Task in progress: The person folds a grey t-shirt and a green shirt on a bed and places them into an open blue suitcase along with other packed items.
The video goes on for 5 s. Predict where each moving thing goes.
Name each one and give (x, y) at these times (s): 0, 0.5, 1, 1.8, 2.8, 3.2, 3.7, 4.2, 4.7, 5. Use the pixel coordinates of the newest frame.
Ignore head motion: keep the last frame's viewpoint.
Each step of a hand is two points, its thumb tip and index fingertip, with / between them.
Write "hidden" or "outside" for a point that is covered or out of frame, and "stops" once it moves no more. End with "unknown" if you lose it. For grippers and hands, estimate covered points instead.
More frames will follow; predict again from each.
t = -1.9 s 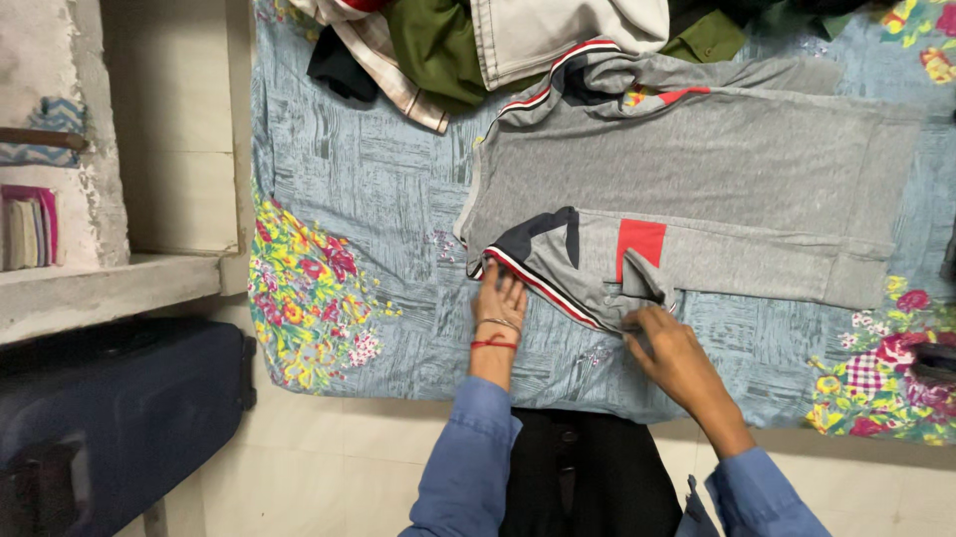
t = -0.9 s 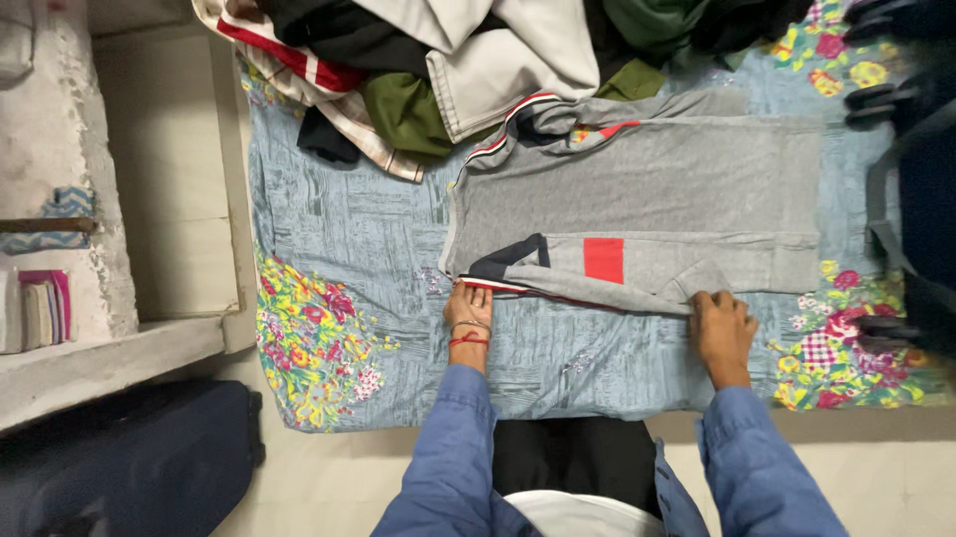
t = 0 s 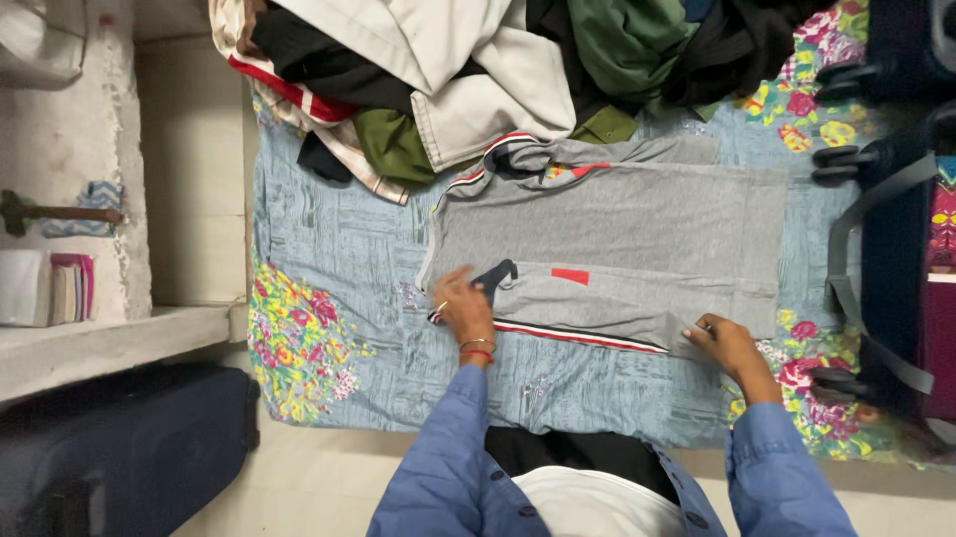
left hand: (479, 291)/(470, 277) (492, 261)/(498, 253) (494, 251)/(492, 241) (448, 300)/(429, 293) (430, 316)/(420, 314) (416, 301)/(417, 303) (443, 315)/(437, 319) (442, 307)/(436, 312) (457, 311)/(451, 323) (451, 314)/(443, 316)
right hand: (687, 331)/(700, 330) (707, 306)/(716, 299) (714, 282)/(730, 275) (690, 311)/(701, 306) (539, 325)/(533, 333) (531, 326)/(526, 332) (532, 330)/(526, 334) (657, 316)/(644, 316) (755, 307)/(745, 305) (754, 316)/(761, 314)

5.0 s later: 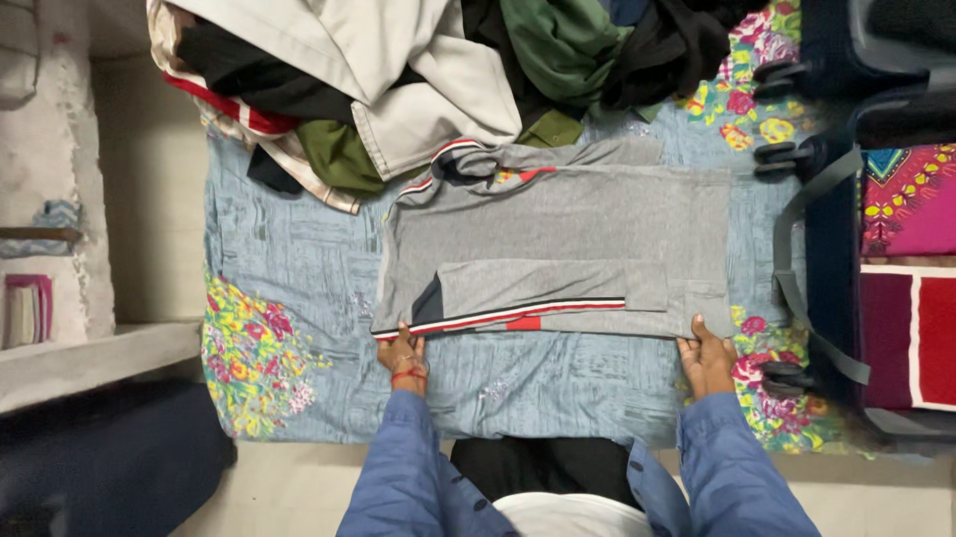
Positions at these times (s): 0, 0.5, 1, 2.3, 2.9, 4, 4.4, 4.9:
grey long-sleeved t-shirt with red stripe: (556, 251) (577, 298) (573, 302) (534, 275) (516, 261) (587, 280) (592, 299) (590, 320)
left hand: (405, 319)/(397, 322) (417, 364)/(409, 365) (496, 351)/(474, 321) (412, 231)/(407, 231) (403, 221)/(399, 220) (497, 210)/(498, 201) (496, 251)/(495, 249) (485, 303)/(489, 297)
right hand: (698, 313)/(707, 311) (718, 361)/(738, 359) (606, 352)/(622, 317) (486, 169)/(478, 144) (454, 133)/(457, 112) (680, 239)/(693, 209) (697, 254)/(694, 246) (730, 303)/(721, 288)

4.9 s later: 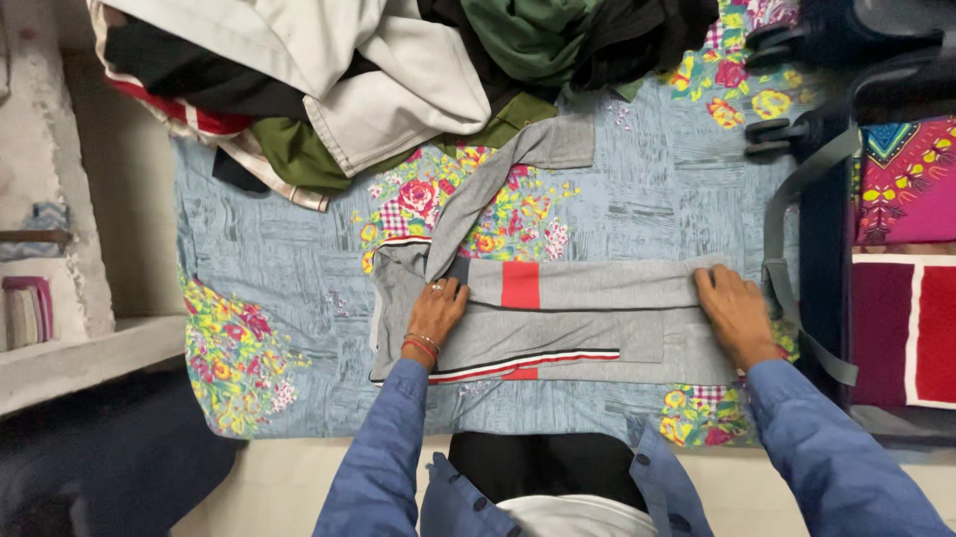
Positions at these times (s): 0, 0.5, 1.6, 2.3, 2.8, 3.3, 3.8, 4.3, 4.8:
grey long-sleeved t-shirt with red stripe: (565, 316) (544, 319) (547, 318) (524, 325) (535, 328) (528, 325) (520, 324) (524, 325) (516, 330)
left hand: (457, 300)/(461, 293) (467, 312)/(470, 290) (378, 283)/(413, 287) (419, 265)/(418, 286) (396, 270)/(412, 274) (400, 285)/(398, 283) (379, 280)/(376, 282) (408, 297)/(415, 294) (395, 305)/(403, 297)
right hand: (713, 297)/(704, 280) (664, 290)/(659, 271) (438, 233)/(447, 234) (402, 397)/(442, 377) (440, 353)/(445, 365) (462, 322)/(467, 318) (502, 341)/(492, 333) (535, 371)/(519, 361) (599, 355)/(588, 330)

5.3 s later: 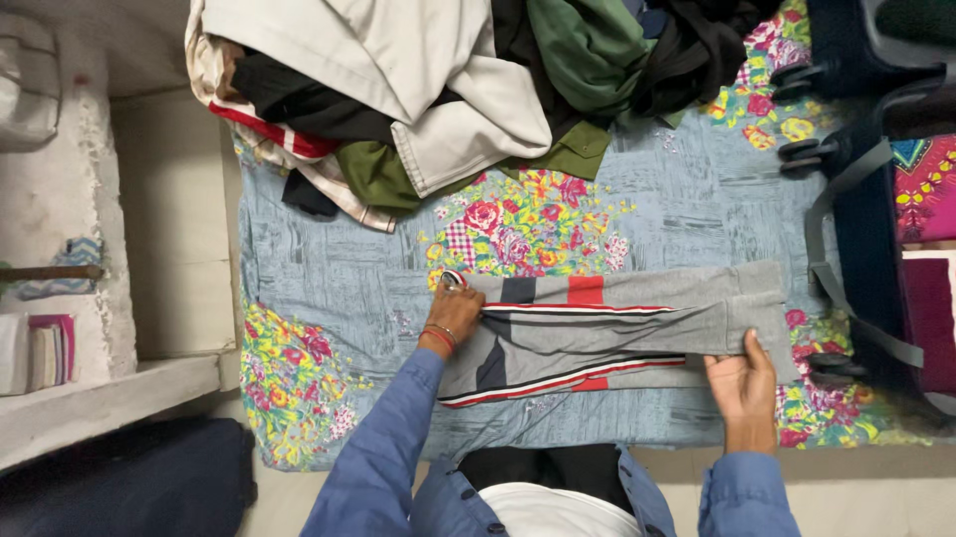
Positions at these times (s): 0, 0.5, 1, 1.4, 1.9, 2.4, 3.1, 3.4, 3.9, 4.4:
left hand: (478, 312)/(479, 301) (476, 292)/(479, 288) (489, 285)/(487, 271) (544, 321)/(547, 283) (444, 286)/(439, 277) (459, 302)/(428, 297) (489, 349)/(470, 331) (575, 365)/(563, 336) (708, 370)/(703, 321) (720, 375)/(718, 325)
right hand: (752, 330)/(744, 311) (753, 301)/(746, 295) (732, 296)/(755, 288) (609, 309)/(628, 272) (623, 308)/(642, 273) (610, 315)/(634, 282) (616, 369)/(640, 334) (684, 360)/(717, 331) (760, 335)/(797, 332) (763, 307)/(782, 313)

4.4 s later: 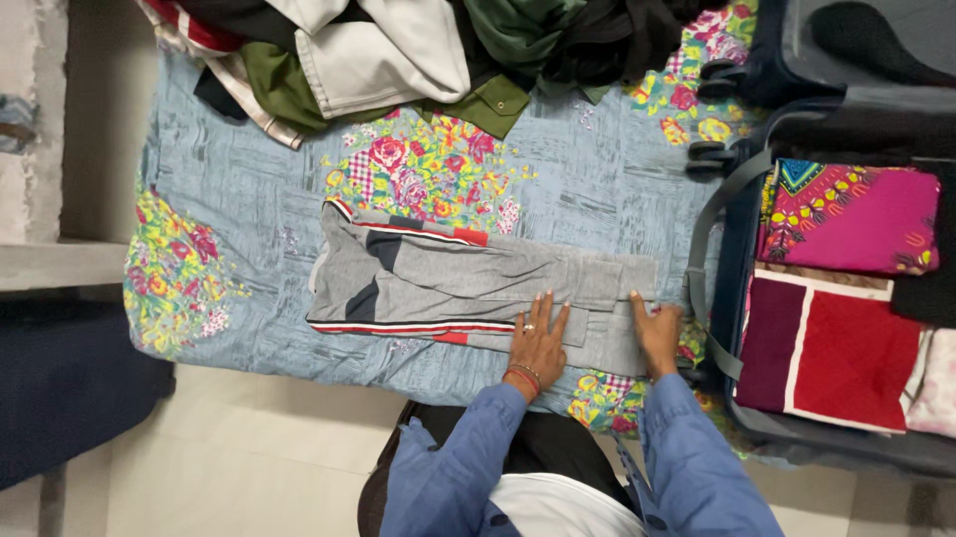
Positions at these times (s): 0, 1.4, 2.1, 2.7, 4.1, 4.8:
grey long-sleeved t-shirt with red stripe: (481, 291) (447, 286) (434, 284) (428, 286) (416, 278) (473, 285)
left hand: (559, 350)/(565, 302) (527, 291)/(535, 301) (479, 282)/(491, 287) (446, 278)/(449, 270) (459, 304)/(438, 257) (521, 288)/(517, 258)
right hand: (631, 298)/(653, 308) (520, 322)/(537, 275) (561, 321)/(567, 297) (512, 317)/(534, 299) (488, 303)/(523, 300) (516, 309)/(527, 272)

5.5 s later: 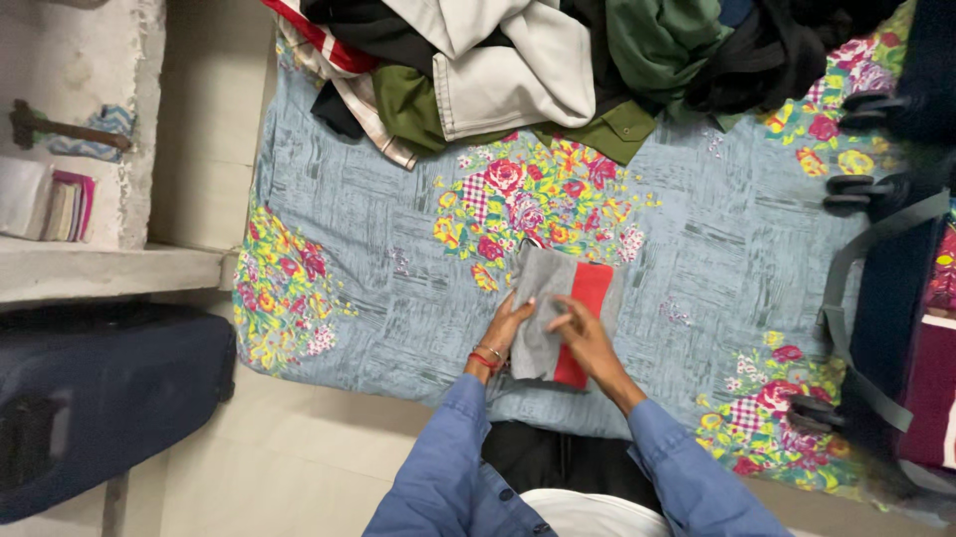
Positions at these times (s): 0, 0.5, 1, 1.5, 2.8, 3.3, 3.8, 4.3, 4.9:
grey long-sleeved t-shirt with red stripe: (568, 316) (559, 311) (558, 310) (557, 301) (571, 277) (614, 318) (713, 339) (784, 363) (780, 379)
left hand: (533, 301)/(532, 286) (513, 320)/(502, 275) (559, 300)/(541, 241) (536, 343)/(518, 282) (518, 281)/(534, 262) (524, 254)/(539, 234) (569, 281)/(645, 273) (712, 332)/(700, 317) (734, 339)/(736, 307)
right hand: (561, 323)/(561, 291) (556, 325)/(581, 289) (578, 285)/(599, 253) (553, 342)/(576, 299) (638, 288)/(608, 272) (656, 297)/(604, 267) (776, 327)/(696, 290) outside/(870, 332) (845, 374)/(820, 350)

